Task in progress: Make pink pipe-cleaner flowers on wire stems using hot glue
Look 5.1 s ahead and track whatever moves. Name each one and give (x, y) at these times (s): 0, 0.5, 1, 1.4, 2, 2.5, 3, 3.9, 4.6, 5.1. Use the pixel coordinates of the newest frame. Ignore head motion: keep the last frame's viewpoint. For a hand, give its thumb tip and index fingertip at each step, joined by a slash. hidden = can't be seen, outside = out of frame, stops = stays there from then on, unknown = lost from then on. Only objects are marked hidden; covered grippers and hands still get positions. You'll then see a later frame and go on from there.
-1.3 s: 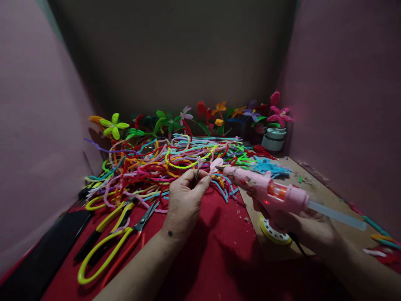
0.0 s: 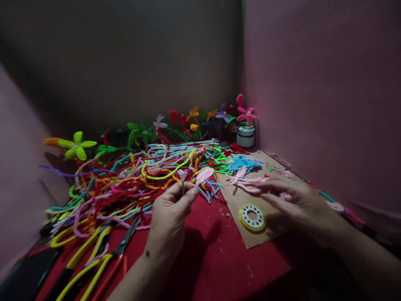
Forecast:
wire flower stem with stamens: (183, 187) (192, 194) (204, 193) (207, 196) (209, 196) (210, 197) (211, 195) (199, 192) (192, 189) (192, 188)
pink pipe-cleaner petal: (204, 175) (218, 190) (224, 187) (226, 189) (226, 190) (227, 191) (229, 193) (195, 177) (180, 169) (183, 169)
left hand: (199, 187)/(195, 190) (210, 197)/(209, 200) (206, 195)/(215, 196) (207, 197)/(215, 210) (211, 198)/(217, 207) (211, 204)/(220, 199) (208, 208)/(210, 192) (200, 191)/(212, 200) (193, 183)/(202, 186) (195, 184)/(200, 190)
right hand: (263, 195)/(256, 190) (216, 193)/(216, 185) (219, 193)/(219, 188) (219, 195)/(220, 189) (217, 197)/(217, 190) (214, 197)/(218, 193) (213, 199)/(218, 196) (247, 174)/(249, 170) (253, 175)/(249, 178) (235, 178)/(234, 179)

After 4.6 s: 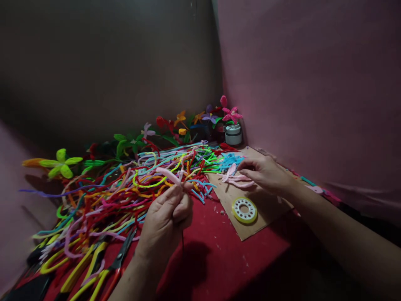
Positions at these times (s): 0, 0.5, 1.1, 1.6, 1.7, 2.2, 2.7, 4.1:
pink hot glue gun: (307, 187) (307, 187) (307, 187) (307, 187) (307, 187) (307, 187) (307, 187) (263, 214)
wire flower stem with stamens: (182, 192) (182, 191) (193, 196) (195, 203) (190, 201) (201, 201) stops
pink pipe-cleaner petal: (169, 174) (171, 174) (181, 181) (188, 183) (180, 181) (193, 186) (188, 185) (191, 185)
pink pipe-cleaner petal: hidden (227, 176) (211, 187) (208, 201) (210, 187) (213, 185) (210, 184) (210, 185)
left hand: (182, 186)/(192, 188) (184, 187)/(191, 192) (195, 191)/(202, 195) (198, 194)/(206, 201) (193, 192)/(200, 199) (202, 197)/(210, 206) (202, 195)/(207, 204) (201, 196)/(208, 201)
right hand: (240, 171)/(237, 174) (226, 176)/(225, 177) (230, 190)/(231, 185) (212, 208)/(214, 210) (213, 199)/(215, 199) (215, 194)/(214, 196) (249, 186)/(242, 183) (269, 236)/(249, 215)

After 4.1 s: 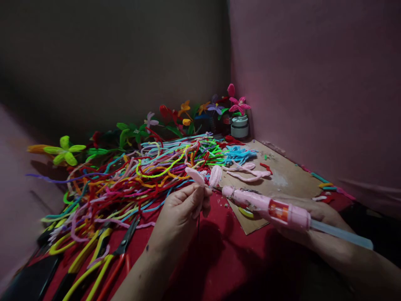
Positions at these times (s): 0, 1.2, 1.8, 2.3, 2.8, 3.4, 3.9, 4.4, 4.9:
pink hot glue gun: (273, 209) (272, 211) (271, 213) (272, 215) (271, 216) (273, 217) (270, 221) (285, 189) (292, 174)
right hand: (277, 232)/(257, 209) (277, 234)/(260, 208) (277, 234)/(261, 209) (278, 237)/(263, 209) (280, 239)/(270, 209) (281, 239)/(273, 209) (281, 244)/(269, 213) unknown

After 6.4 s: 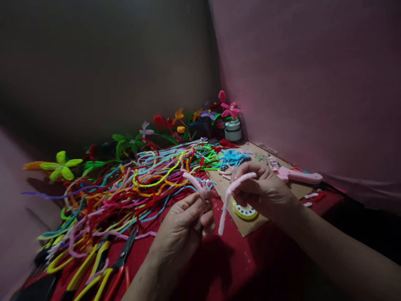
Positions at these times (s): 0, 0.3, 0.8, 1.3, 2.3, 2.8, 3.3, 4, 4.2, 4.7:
wire flower stem with stamens: (204, 199) (209, 204) (215, 207) (215, 209) (216, 209) (216, 212) (210, 210) (192, 206) (186, 204) (188, 202)
pink pipe-cleaner petal: (194, 181) (197, 190) (201, 189) (202, 190) (206, 190) (204, 193) (204, 186) (194, 177) (188, 174) (189, 173)
pink pipe-cleaner petal: (236, 184) (225, 190) (227, 192) (228, 194) (232, 200) (233, 204) (223, 205) (170, 190) (164, 186) (166, 181)
left hand: (206, 199)/(213, 199) (211, 204)/(214, 206) (213, 204)/(215, 208) (212, 207)/(214, 210) (216, 209)/(219, 217) (221, 217)/(220, 220) (211, 214)/(214, 207) (193, 199)/(196, 200) (188, 196)/(190, 198) (189, 193)/(189, 193)
right hand: (242, 180)/(241, 182) (228, 191)/(228, 191) (224, 197)/(228, 193) (217, 205)/(222, 199) (225, 205)/(227, 206) (227, 209)/(228, 210) (225, 213)/(228, 199) (234, 177)/(236, 176) (245, 157)/(246, 157) unknown

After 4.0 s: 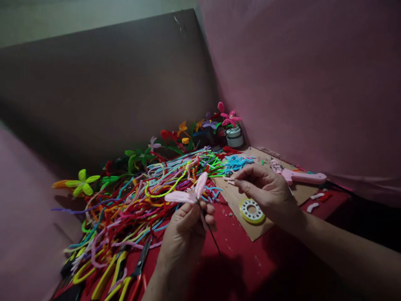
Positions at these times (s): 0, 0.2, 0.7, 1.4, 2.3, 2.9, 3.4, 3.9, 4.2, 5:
pink hot glue gun: (290, 176) (290, 176) (290, 176) (290, 176) (287, 175) (291, 198) (268, 203) stops
wire flower stem with stamens: (200, 211) (195, 209) (197, 208) (211, 212) (209, 209) (211, 210) stops
pink pipe-cleaner petal: (200, 185) (195, 182) (195, 182) (214, 189) (211, 187) (213, 188) stops
pink pipe-cleaner petal: (180, 197) (175, 195) (176, 190) (195, 195) (191, 194) (194, 194) (195, 195) stops
pink pipe-cleaner petal: hidden hidden hidden (227, 197) (229, 187) stops
left hand: (201, 204)/(204, 205) (196, 202)/(198, 204) (197, 199)/(197, 200) (213, 205)/(215, 205) (210, 199)/(214, 198) (210, 203)/(215, 196) (212, 205)/(215, 206) (215, 209)/(214, 207) (213, 206)/(215, 206) (213, 205)/(217, 204)
right hand: (236, 182)/(238, 181) (245, 163)/(246, 162) unknown

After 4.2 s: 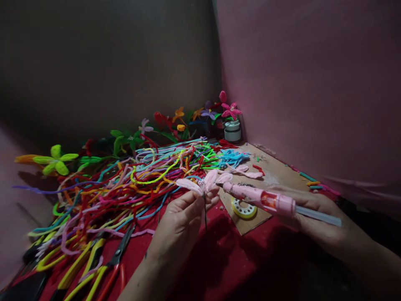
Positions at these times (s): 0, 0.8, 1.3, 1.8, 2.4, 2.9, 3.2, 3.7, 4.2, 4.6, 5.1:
pink hot glue gun: (265, 198) (266, 200) (267, 200) (287, 198) (281, 175) (287, 176) stops
wire flower stem with stamens: (205, 202) (205, 203) (205, 203) (198, 199) (197, 199) (203, 207) (204, 208) (211, 208) (212, 211) stops
pink pipe-cleaner petal: (211, 178) (211, 179) (211, 179) (200, 176) (200, 174) (208, 179) (210, 181) (217, 182) (217, 184) (220, 185) (217, 186)
pink pipe-cleaner petal: (189, 185) (190, 184) (190, 184) (179, 180) (179, 180) (184, 185) (186, 186) (198, 187) (202, 188) (203, 191) (199, 200)
pink pipe-cleaner petal: (224, 178) (224, 178) (224, 179) (217, 171) (218, 170) (232, 177) (239, 180) (229, 195) (227, 198) (230, 207) (227, 203)
left hand: (206, 197)/(208, 198) (207, 196)/(211, 196) (207, 196)/(211, 196) (197, 189)/(202, 179) (197, 188)/(201, 179) (202, 195)/(212, 190) (206, 198)/(213, 191) (212, 203)/(218, 206) (213, 204)/(220, 210) (215, 206)/(217, 218) (217, 209)/(220, 226)
right hand: (279, 214)/(252, 189) (280, 212)/(252, 189) (279, 213)/(253, 190) (294, 210)/(282, 188) (292, 177)/(282, 168) (233, 189)/(229, 165) (237, 183)/(233, 180) (224, 198)/(219, 198) (224, 199)/(216, 200) (227, 202)/(219, 207) (226, 203)/(223, 199)

